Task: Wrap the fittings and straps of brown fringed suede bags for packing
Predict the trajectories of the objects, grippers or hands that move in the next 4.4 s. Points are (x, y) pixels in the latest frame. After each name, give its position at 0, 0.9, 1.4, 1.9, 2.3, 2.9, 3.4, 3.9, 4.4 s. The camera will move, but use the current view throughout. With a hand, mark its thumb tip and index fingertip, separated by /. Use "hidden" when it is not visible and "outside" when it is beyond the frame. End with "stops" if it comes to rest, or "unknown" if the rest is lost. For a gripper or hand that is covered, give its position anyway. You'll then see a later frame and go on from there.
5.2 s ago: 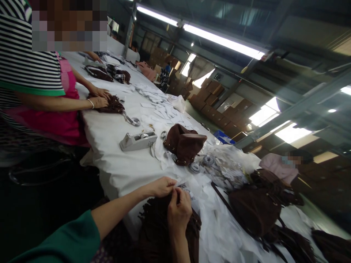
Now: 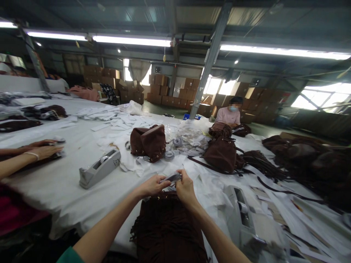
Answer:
paper-wrapped brown strap: (172, 178) (168, 182) (167, 183) (163, 186) (163, 186) (166, 187) (167, 183) (164, 193) (166, 196)
left hand: (171, 182)/(168, 187) (165, 178)/(163, 185) (166, 180)/(165, 182) (164, 180)/(162, 185) (163, 179)/(162, 186) (167, 182)/(164, 191) (165, 178)/(163, 190) (165, 187)/(166, 200) (167, 191)/(163, 205)
right hand: (179, 180)/(175, 173) (165, 182)/(164, 182) (165, 184)/(167, 184) (162, 182)/(161, 184) (163, 188)/(165, 173) (159, 191)/(164, 187) (164, 186)/(163, 180) (166, 193)/(162, 187) (167, 199)/(163, 192)

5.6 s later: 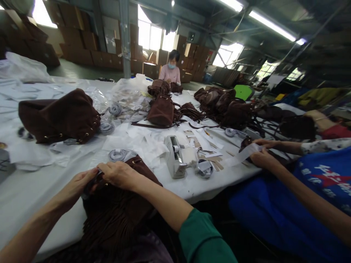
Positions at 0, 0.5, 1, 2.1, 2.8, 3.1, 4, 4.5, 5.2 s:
brown fringed suede bag: (118, 208) (121, 200) (124, 202) (130, 195) stops
paper-wrapped brown strap: (97, 179) (104, 177) (106, 176) (91, 176) (91, 179) (81, 179) (83, 176) (90, 175) (98, 171)
left hand: (100, 169)/(97, 185) (103, 175)/(105, 180) (106, 175)/(108, 180) (87, 167)/(95, 179) (83, 172)/(93, 182) (77, 168)/(86, 178) (73, 169)/(84, 177) (83, 171)/(89, 180) (96, 171)/(95, 180)
right hand: (103, 174)/(100, 171) (207, 152)/(204, 152) (211, 160)/(211, 162) (183, 149)/(181, 148) (92, 177)/(94, 173) (86, 179)/(87, 171) (90, 172)/(91, 170) (95, 175)/(99, 182) (102, 172)/(101, 177)

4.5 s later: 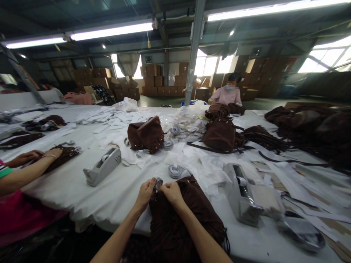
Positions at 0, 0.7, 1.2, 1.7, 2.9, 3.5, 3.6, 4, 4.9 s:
paper-wrapped brown strap: (158, 184) (163, 183) (166, 182) (167, 183) (169, 182) (169, 180) (170, 180) (165, 181) (167, 183)
left hand: (156, 179)/(156, 188) (163, 182)/(161, 189) (164, 181)/(164, 185) (165, 182)/(165, 181) (166, 181)/(166, 184) (170, 183)/(171, 183) (170, 183)/(171, 185) (165, 178)/(166, 184) (168, 187)/(167, 193)
right hand: (161, 186)/(162, 193) (166, 184)/(164, 188) (167, 182)/(165, 185) (166, 184)/(165, 185) (167, 184)/(167, 188) (168, 184)/(167, 183) (168, 185)/(167, 181) (165, 189)/(167, 176) (169, 181)/(170, 183)

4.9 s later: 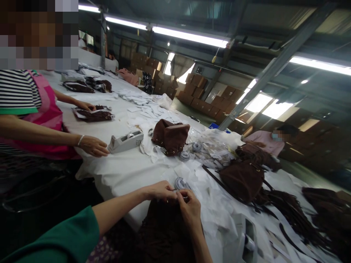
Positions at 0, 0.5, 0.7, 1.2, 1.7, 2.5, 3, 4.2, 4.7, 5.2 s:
brown fringed suede bag: (166, 234) (166, 234) (166, 234) (166, 234) (166, 234) (166, 234) (166, 234) (168, 246) (170, 250) (171, 248)
paper-wrapped brown strap: (176, 193) (171, 195) (171, 197) (170, 197) (170, 196) (171, 199) (168, 197) (169, 195) (169, 200) (169, 201)
left hand: (176, 197)/(172, 201) (168, 200)/(169, 202) (169, 199)/(168, 204) (169, 198)/(165, 201) (169, 197)/(164, 200) (170, 200)/(166, 204) (169, 196)/(166, 198) (171, 195)/(167, 200) (170, 199)/(168, 205) (170, 201)/(168, 205)
right hand: (178, 192)/(177, 194) (174, 201)/(168, 194) (174, 201)/(168, 196) (173, 201)/(168, 198) (172, 197)/(169, 198) (175, 196)/(170, 198) (177, 200)/(166, 192) (190, 208)/(192, 196) outside outside

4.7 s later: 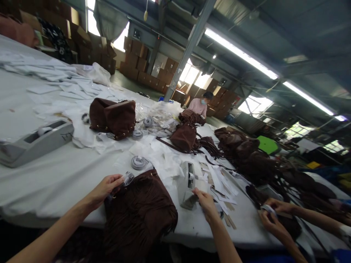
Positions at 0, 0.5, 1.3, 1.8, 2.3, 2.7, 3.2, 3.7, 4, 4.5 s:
brown fringed suede bag: (140, 213) (140, 212) (139, 210) (139, 210) (139, 210) (139, 210) (139, 210) (139, 210) (139, 210) (131, 203)
paper-wrapped brown strap: (127, 179) (128, 179) (129, 178) (127, 178) (130, 177) (126, 178) (126, 176) (124, 178) (122, 175) (112, 151)
left hand: (127, 178)/(127, 183) (127, 180)/(128, 183) (130, 177)/(129, 182) (128, 181)/(130, 180) (128, 183)/(130, 181) (127, 179)/(128, 179) (127, 176)/(125, 182) (122, 172)/(122, 181) (125, 174)/(122, 179) (117, 145)/(113, 155)
right hand: (196, 187)/(194, 194) (199, 198)/(197, 199) (178, 202)/(177, 203) (127, 180)/(126, 184) (127, 176)/(130, 188) (127, 178)/(128, 185) (127, 176)/(133, 179) (126, 178)/(132, 175) (129, 176)/(131, 170) (140, 191)/(141, 185)

